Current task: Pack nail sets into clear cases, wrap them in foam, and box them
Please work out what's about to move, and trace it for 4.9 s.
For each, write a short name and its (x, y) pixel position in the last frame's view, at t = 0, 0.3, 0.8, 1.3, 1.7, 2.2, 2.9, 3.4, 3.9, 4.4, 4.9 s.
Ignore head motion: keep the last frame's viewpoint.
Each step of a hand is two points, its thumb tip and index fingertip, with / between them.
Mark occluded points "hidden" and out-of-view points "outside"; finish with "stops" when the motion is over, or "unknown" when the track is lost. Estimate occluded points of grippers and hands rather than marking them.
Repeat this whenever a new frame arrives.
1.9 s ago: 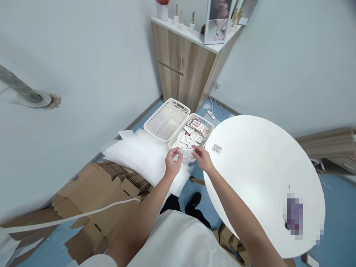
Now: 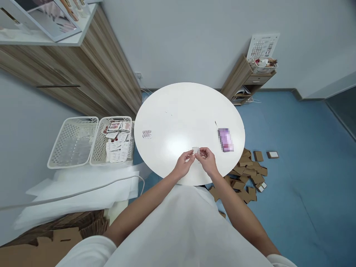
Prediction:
clear plastic hinged case: (196, 151) (197, 150) (201, 153) (198, 154) (198, 155) (199, 157) (199, 159) (198, 158) (197, 155) stops
left hand: (194, 157)/(194, 152) (193, 149)/(195, 147) (200, 166)/(191, 143) (198, 165)/(194, 147) (199, 166)/(194, 146) (200, 169)/(195, 148) (201, 170)/(197, 152) (200, 169)/(195, 150) (199, 167)/(195, 148) (200, 165)/(195, 147) (202, 165)/(196, 147)
right hand: (196, 154)/(198, 151) (203, 152)/(203, 145) (208, 151)/(206, 146) (206, 164)/(203, 147) (204, 164)/(200, 154) (204, 166)/(200, 154) (204, 168)/(201, 156) (202, 166)/(199, 155) (201, 164)/(199, 153) (201, 164)/(197, 149) (201, 164)/(199, 152)

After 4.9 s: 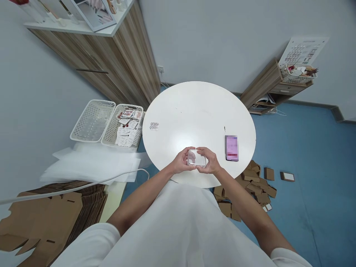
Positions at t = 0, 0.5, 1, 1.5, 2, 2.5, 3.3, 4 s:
clear plastic hinged case: (196, 157) (194, 161) (197, 154) (197, 153) (198, 155) (198, 155) (193, 151) (194, 149)
left hand: (197, 168)/(196, 149) (196, 162)/(196, 157) (195, 155)/(195, 155) (194, 157)/(195, 155) (195, 159)/(195, 156) (195, 158)/(195, 157) (189, 151)/(189, 148) (190, 153)/(191, 148)
right hand: (197, 167)/(198, 154) (196, 155)/(195, 157) (198, 149)/(197, 153) (201, 148)/(200, 148) (201, 150)/(203, 150) (201, 152)/(202, 152) (199, 156)/(200, 150) (200, 155)/(201, 149)

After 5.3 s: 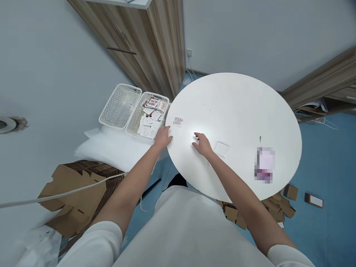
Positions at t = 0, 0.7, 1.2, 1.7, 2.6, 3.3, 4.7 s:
clear plastic hinged case: (220, 152) (220, 152) (220, 152) (220, 152) (220, 152) (220, 152) (224, 164)
card of press-on nails: (178, 121) (179, 121) (179, 122) (182, 126) (220, 162) (218, 161) (221, 171)
left hand: (172, 136)/(171, 127) (174, 126)/(176, 118) (173, 125)/(177, 118) (176, 131)/(180, 121) (213, 167)/(218, 156) (211, 165)/(216, 155) (216, 173)/(213, 166)
right hand: (194, 143)/(194, 133) (181, 129)/(184, 118) (182, 129)/(184, 120) (184, 133)/(188, 122) (222, 171)/(226, 159) (220, 169)/(224, 158) (235, 169)/(236, 158)

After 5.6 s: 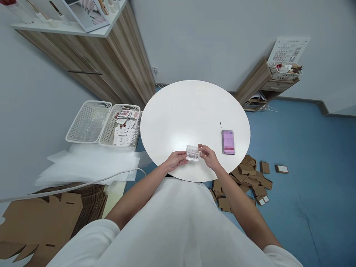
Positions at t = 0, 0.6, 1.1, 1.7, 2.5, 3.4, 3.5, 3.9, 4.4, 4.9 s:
clear plastic hinged case: (192, 153) (193, 152) (193, 152) (193, 149) (174, 141) (154, 127) stops
card of press-on nails: (192, 154) (193, 152) (194, 152) (193, 149) (174, 141) (153, 127) stops
left hand: (188, 156)/(189, 153) (188, 156)/(188, 152) (190, 157)/(189, 152) (188, 156)/(187, 147) (170, 149)/(169, 140) (149, 133)/(150, 126) (149, 132)/(149, 125) (149, 133)/(144, 125) (147, 146)/(143, 138) (151, 176)/(148, 168)
right hand: (200, 154)/(199, 151) (197, 155)/(201, 145) (197, 155)/(198, 151) (197, 152)/(200, 147) (178, 148)/(179, 137) (158, 133)/(159, 123) (157, 133)/(159, 123) (160, 134)/(163, 125) (163, 143)/(165, 133) (158, 159)/(158, 155)

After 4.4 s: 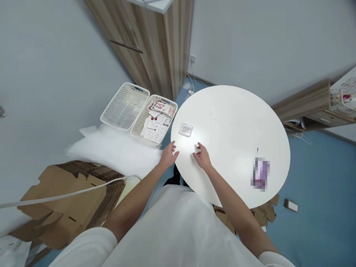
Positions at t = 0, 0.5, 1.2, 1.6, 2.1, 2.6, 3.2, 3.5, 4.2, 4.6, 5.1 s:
white foam sheet: hidden hidden (125, 150) (125, 150) (120, 152) (121, 158) (149, 181) (184, 183) (219, 161) stops
left hand: (178, 152)/(175, 142) (176, 188)/(174, 176) (143, 185)/(139, 176) (139, 175)/(138, 168) (128, 168)/(132, 164) (119, 171)/(120, 167) (139, 181)/(143, 166) (177, 177)/(181, 167) (206, 164)/(204, 156) (208, 161)/(207, 150) (210, 172)/(215, 164)
right hand: (194, 154)/(198, 143) (187, 172)/(186, 166) (150, 174)/(144, 168) (145, 166)/(141, 165) (139, 160)/(134, 158) (141, 168)/(138, 168) (156, 166)/(150, 166) (193, 175)/(197, 167) (235, 178)/(233, 168) (233, 178)/(235, 169) (228, 180)/(226, 171)

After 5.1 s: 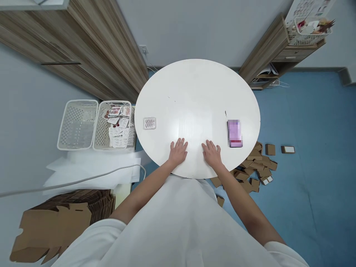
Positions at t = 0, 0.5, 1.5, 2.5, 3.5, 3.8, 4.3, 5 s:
clear plastic hinged case: (150, 123) (150, 123) (146, 123) (198, 153) (196, 161) (196, 161) (196, 161) (196, 157)
card of press-on nails: (150, 123) (150, 123) (150, 124) (196, 149) hidden hidden hidden hidden
left hand: (186, 152)/(189, 144) (186, 153)/(189, 144) (145, 131)/(143, 124) (189, 158)/(190, 145) (187, 165)/(188, 164) (188, 165)/(187, 167) (185, 152)/(184, 155) (190, 161)/(193, 155)
right hand: (206, 152)/(202, 145) (205, 152)/(202, 145) (154, 131)/(155, 124) (203, 153)/(201, 143) (203, 165)/(202, 165) (204, 167)/(203, 167) (205, 153)/(204, 153) (207, 151)/(205, 147)

